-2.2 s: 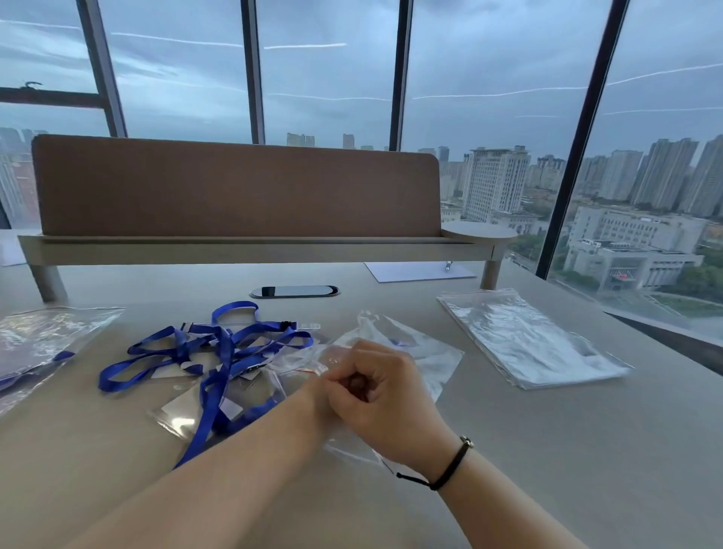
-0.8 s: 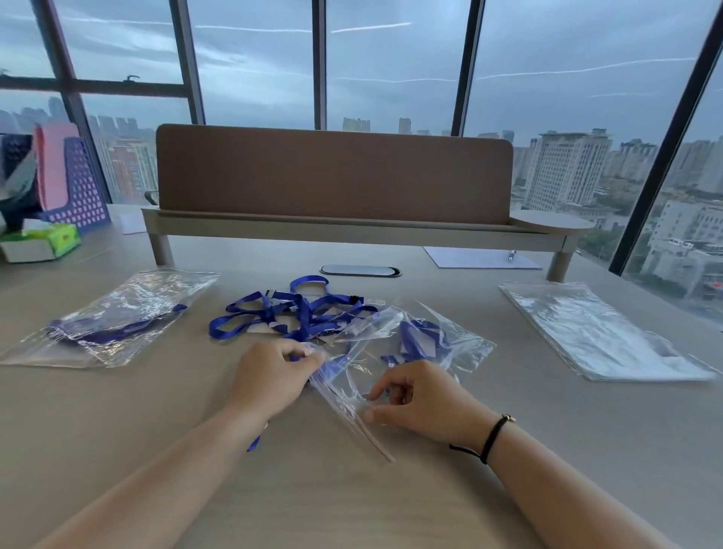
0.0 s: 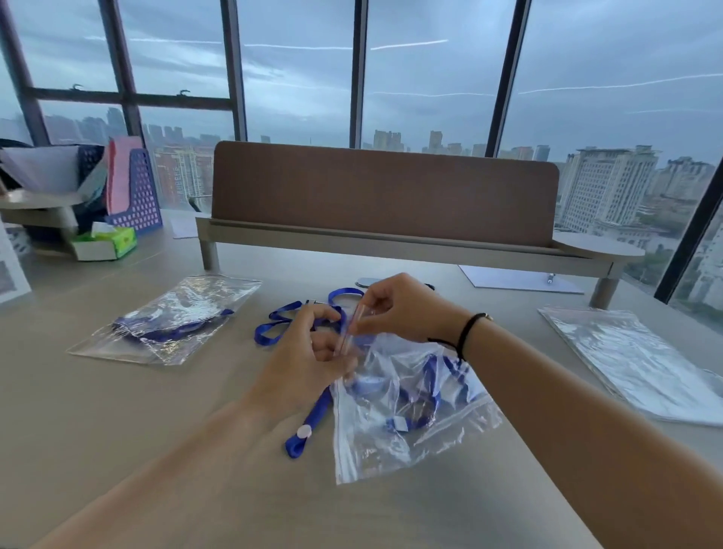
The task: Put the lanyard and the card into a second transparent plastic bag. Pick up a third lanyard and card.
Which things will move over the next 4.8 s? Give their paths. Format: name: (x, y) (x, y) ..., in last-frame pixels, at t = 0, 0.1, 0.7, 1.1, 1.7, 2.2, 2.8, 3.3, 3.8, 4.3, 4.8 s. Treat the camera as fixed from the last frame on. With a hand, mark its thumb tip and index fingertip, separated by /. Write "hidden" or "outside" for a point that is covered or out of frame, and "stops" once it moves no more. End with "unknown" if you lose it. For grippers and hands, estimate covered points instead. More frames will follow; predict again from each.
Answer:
transparent zip bag: (409, 402) (400, 391) (296, 366) (167, 345) (191, 335) (193, 324) (178, 315) stops
blue lanyard with white card: (427, 396) (414, 393) (309, 403) (139, 389) (158, 354) (154, 343) (145, 327) stops
blue lanyard: (316, 413) (316, 413) (316, 413) (316, 413) (316, 413) (316, 413) (277, 411) (352, 381) (362, 376) (355, 403) (359, 360)
left hand: (354, 359)/(340, 321) (341, 362)/(326, 324) (198, 314)/(200, 314) (127, 251)/(127, 255) (173, 291)/(164, 274) (193, 286)/(187, 279) (265, 340)/(263, 350) (329, 361)/(334, 369) (330, 349)/(338, 350) (351, 381)/(361, 376) (335, 310)/(331, 344)
right hand: (348, 329)/(364, 322) (344, 314)/(363, 312) (297, 250)/(304, 257) (233, 258)/(238, 265) (261, 282)/(258, 284) (244, 284)/(255, 276) (252, 379)/(260, 365) (341, 373)/(341, 371) (384, 361)/(379, 358) (359, 381)/(357, 372) (394, 354)/(387, 345)

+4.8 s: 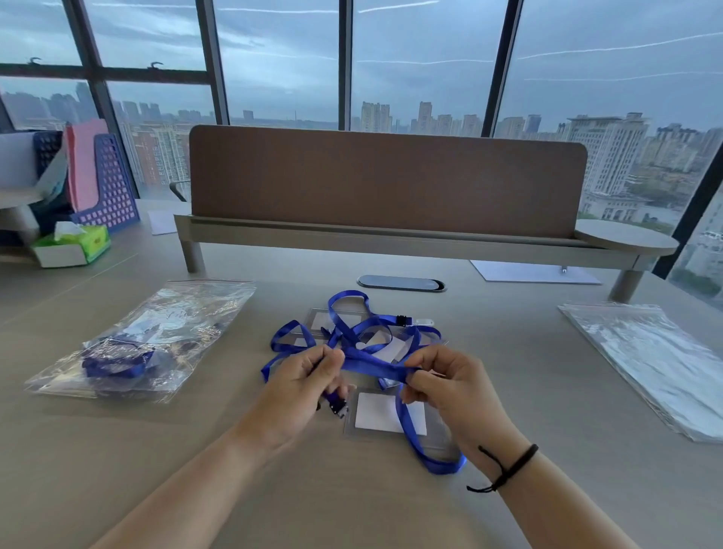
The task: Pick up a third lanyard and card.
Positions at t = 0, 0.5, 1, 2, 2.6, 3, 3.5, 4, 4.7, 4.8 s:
blue lanyard: (364, 364) (317, 398) (325, 405) (324, 385) (354, 381) (449, 329) (547, 337) (552, 355) (545, 343) (544, 336)
white card in clear holder: (387, 413) (387, 413) (410, 403) (402, 401) (380, 379) (442, 365) (546, 336) (550, 333) (536, 323) (529, 317)
transparent zip bag: hidden hidden hidden hidden hidden hidden outside (659, 386) (659, 381) (654, 375)
left hand: (346, 343)/(342, 382) (316, 338)/(314, 365) (337, 362)/(327, 370) (322, 370)/(337, 352) (355, 346)/(392, 349) (469, 360)/(476, 344) (583, 328)/(594, 317) (578, 316)/(586, 306) (566, 309)/(571, 300) (565, 303)/(567, 296)
right hand: (414, 383)/(406, 374) (360, 455)/(350, 400) (394, 432)/(398, 382) (399, 384)/(404, 385) (392, 376)/(399, 381) (472, 359)/(486, 367) (612, 327)/(610, 338) (622, 307)/(619, 300) (623, 296)/(631, 307) (624, 289)/(645, 311)

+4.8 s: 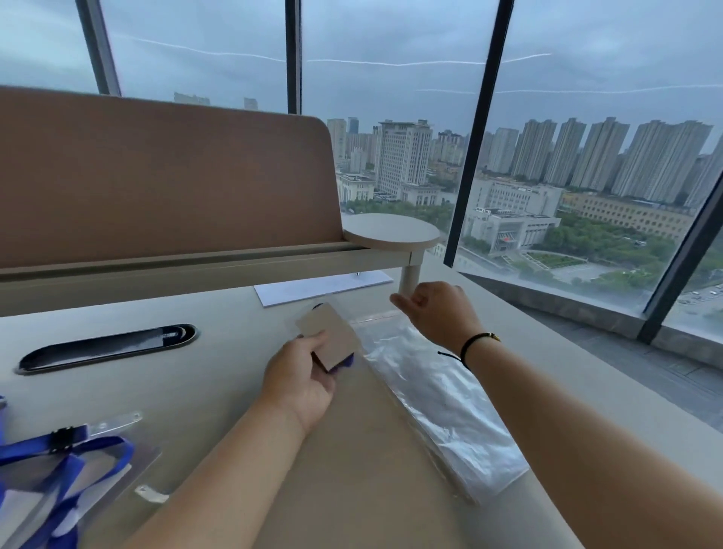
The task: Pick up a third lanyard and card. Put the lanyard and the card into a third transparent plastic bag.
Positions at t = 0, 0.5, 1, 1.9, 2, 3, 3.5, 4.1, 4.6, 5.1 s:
blue lanyard: (342, 360) (224, 451) outside outside outside hidden hidden outside outside outside
white card in clear holder: (329, 336) (223, 400) outside outside outside hidden hidden hidden outside outside
transparent zip bag: (435, 396) (405, 405) outside outside outside hidden hidden hidden hidden hidden
left hand: (331, 335)/(334, 323) (217, 407)/(238, 382) outside outside outside outside unknown
right hand: (395, 297)/(418, 319) (343, 387)/(339, 330) outside outside outside outside unknown

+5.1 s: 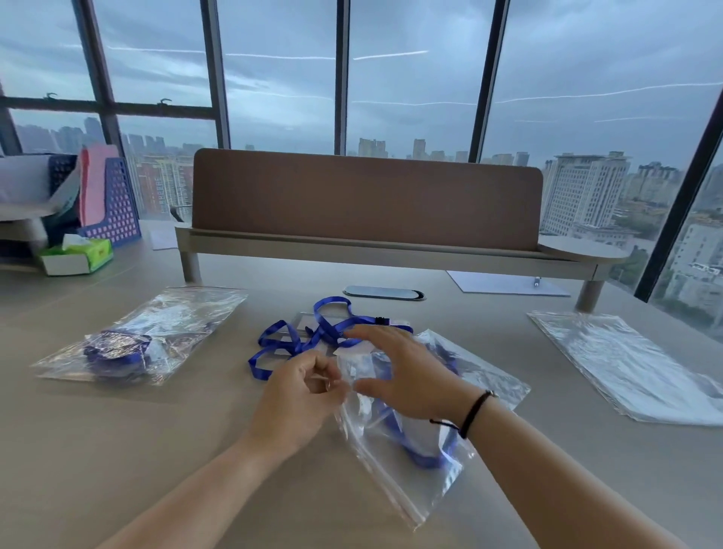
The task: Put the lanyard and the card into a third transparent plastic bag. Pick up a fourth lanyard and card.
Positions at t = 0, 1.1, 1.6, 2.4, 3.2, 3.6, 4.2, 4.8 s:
blue lanyard: (418, 436) (312, 488) (121, 468) (124, 357) (144, 388) (139, 387) (115, 365) (115, 365)
white card in clear holder: (424, 430) (263, 489) (78, 447) (100, 339) hidden hidden hidden hidden
transparent zip bag: (424, 419) (294, 364) (136, 362) (141, 298) (160, 346) (159, 347) (154, 335) (154, 335)
blue lanyard: (425, 434) (425, 434) (425, 434) (425, 434) (425, 434) (425, 434) (425, 434) (397, 450)
left hand: (351, 388)/(339, 385) (134, 246)/(156, 252) (46, 225)/(56, 231) (104, 190)/(109, 195) (192, 327)/(187, 306) (192, 343)/(188, 313) (222, 319)/(218, 303) (365, 362)/(361, 358)
right hand: (345, 384)/(343, 333) (356, 201)/(362, 214) (212, 238)/(218, 246) (207, 212)/(208, 218) (237, 291)/(232, 296) (238, 295)/(240, 294) (263, 307)/(265, 308) (392, 360)/(394, 359)

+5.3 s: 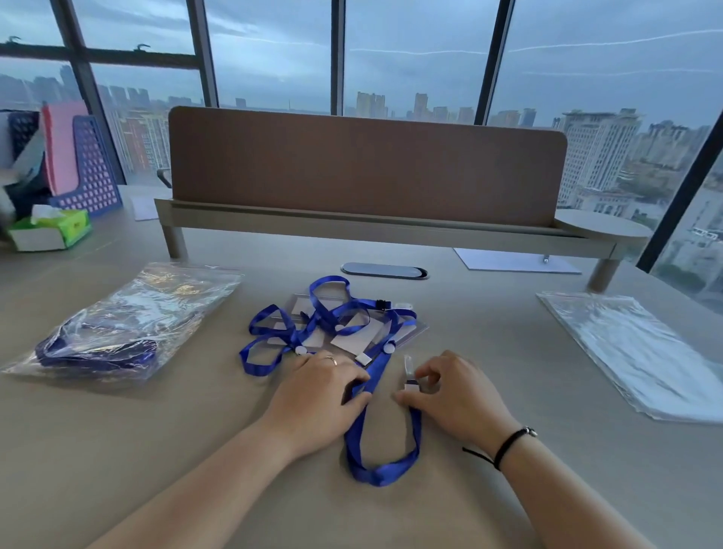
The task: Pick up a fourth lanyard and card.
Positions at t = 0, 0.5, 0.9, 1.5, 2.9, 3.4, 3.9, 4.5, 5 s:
blue lanyard: (378, 441) (380, 437) (365, 440) (367, 399) (285, 363) (291, 362) (322, 378) (347, 371) (433, 344)
white card in clear holder: (357, 336) (357, 336) (357, 336) (357, 336) (349, 335) (352, 323) (366, 387) (367, 392) (459, 352)
left hand: (373, 387)/(373, 369) (351, 373)/(365, 352) (368, 383)/(378, 375) (385, 408)/(384, 368) (273, 311)/(284, 330) (291, 329)/(302, 337) (330, 347)/(349, 358) (370, 369)/(378, 358) (453, 337)/(464, 328)
right hand: (394, 392)/(418, 385) (406, 376)/(414, 352) (414, 370)/(406, 365) (391, 394)/(391, 390) (327, 351)/(347, 330) (371, 341)/(369, 342) (391, 334)/(389, 361) (386, 338)/(389, 360) (476, 338)/(477, 340)

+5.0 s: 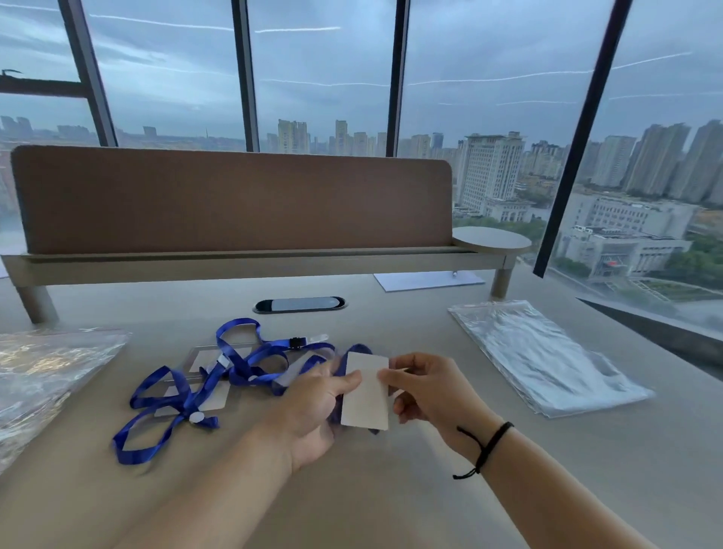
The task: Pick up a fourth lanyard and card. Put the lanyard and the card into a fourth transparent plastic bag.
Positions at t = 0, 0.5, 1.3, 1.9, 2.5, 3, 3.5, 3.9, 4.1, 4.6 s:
blue lanyard: (342, 385) (440, 339) (443, 329) (442, 329) (416, 332) (279, 436) (158, 515) (170, 515) (171, 518) (196, 458)
white card in clear holder: (366, 391) (456, 343) (462, 333) (461, 334) (432, 329) (304, 439) (200, 511) (211, 512) (215, 513) (207, 496)
transparent zip bag: (542, 358) (542, 358) (526, 382) (528, 381) (548, 367) (446, 418) (388, 445) (388, 454) (373, 456) (366, 449)
left hand: (359, 376)/(370, 363) (448, 334)/(453, 324) (453, 325)/(460, 313) (452, 325)/(457, 312) (425, 325)/(428, 314) (302, 416)/(320, 399) (208, 476)/(237, 447) (219, 476)/(247, 447) (223, 479)/(251, 459) (215, 462)/(220, 457)
right hand: (381, 373)/(383, 374) (475, 342)/(480, 334) (492, 301)/(494, 312) (490, 300)/(503, 310) (477, 322)/(471, 320) (356, 419)/(360, 388) (265, 507)/(270, 476) (271, 496)/(271, 463) (280, 477)/(279, 443) (283, 460)/(284, 433)

